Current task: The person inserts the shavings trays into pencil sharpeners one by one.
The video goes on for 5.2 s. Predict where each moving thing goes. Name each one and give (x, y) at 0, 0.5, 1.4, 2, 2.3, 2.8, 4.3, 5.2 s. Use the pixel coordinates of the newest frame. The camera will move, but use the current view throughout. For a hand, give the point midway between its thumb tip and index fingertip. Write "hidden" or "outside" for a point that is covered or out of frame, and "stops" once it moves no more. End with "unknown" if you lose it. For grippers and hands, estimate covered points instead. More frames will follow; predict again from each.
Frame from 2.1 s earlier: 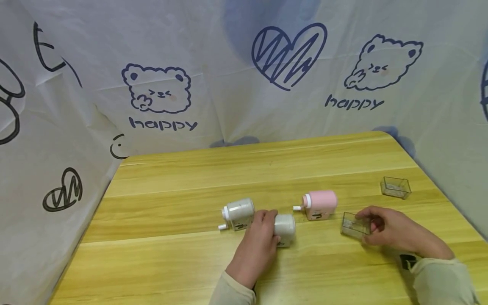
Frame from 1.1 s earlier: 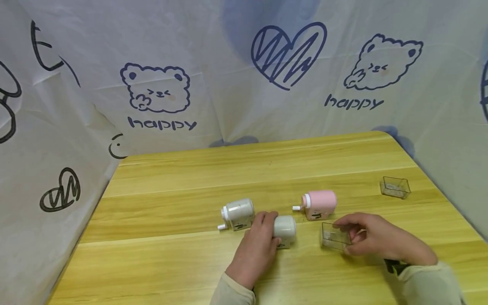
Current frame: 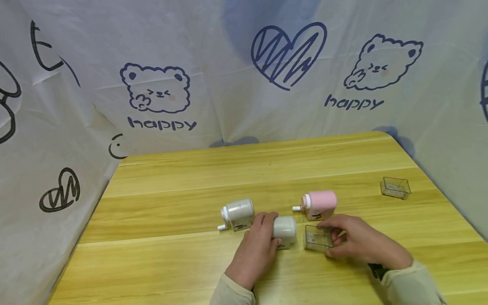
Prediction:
clear shavings tray: (319, 238) (316, 239) (310, 241) (303, 244) (302, 244) (302, 243) (303, 237) (300, 237)
right hand: (315, 235) (313, 235) (308, 237) (301, 240) (301, 239) (300, 239) (301, 232) (296, 232)

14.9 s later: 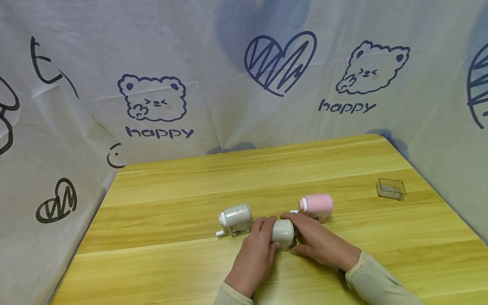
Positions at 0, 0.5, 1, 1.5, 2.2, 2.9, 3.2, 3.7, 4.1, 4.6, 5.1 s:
grey pencil sharpener: (281, 234) (280, 234) (281, 234) (281, 234) (281, 233) (281, 233) (281, 233) (280, 233) (280, 234) (278, 225) (275, 212)
left hand: (274, 226) (274, 226) (274, 226) (274, 225) (275, 226) (275, 225) (274, 225) (274, 225) (274, 225) (272, 216) (269, 204)
right hand: (282, 229) (281, 229) (280, 229) (280, 229) (280, 229) (278, 229) (278, 229) (278, 229) (280, 230) (290, 234) (295, 236)

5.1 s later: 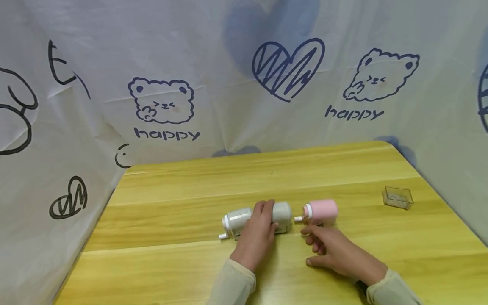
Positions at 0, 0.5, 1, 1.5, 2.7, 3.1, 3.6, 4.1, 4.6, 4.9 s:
clear shavings tray: (397, 197) (397, 197) (397, 197) (394, 198) (391, 201) (381, 210) (370, 233) (357, 244) (354, 245) (353, 244)
left hand: (273, 208) (274, 208) (272, 210) (272, 225) (270, 228) (271, 228) (275, 227) (295, 213) (311, 203) (314, 206)
right hand: (298, 241) (305, 243) (350, 210) (380, 184) (387, 199) (377, 207) (364, 229) (352, 239) stops

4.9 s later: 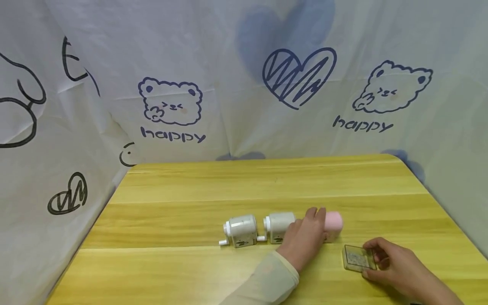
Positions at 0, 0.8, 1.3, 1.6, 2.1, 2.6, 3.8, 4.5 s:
pink pencil sharpener: (330, 225) (328, 238) (323, 254) stops
clear shavings tray: (359, 258) (358, 258) (358, 257) (357, 256) (352, 256) (348, 255) (339, 259) (337, 259)
left hand: (319, 216) (316, 230) (311, 246) stops
right hand: (354, 255) (352, 254) (353, 253) (351, 253) (347, 252) (341, 251) (331, 253) (328, 253)

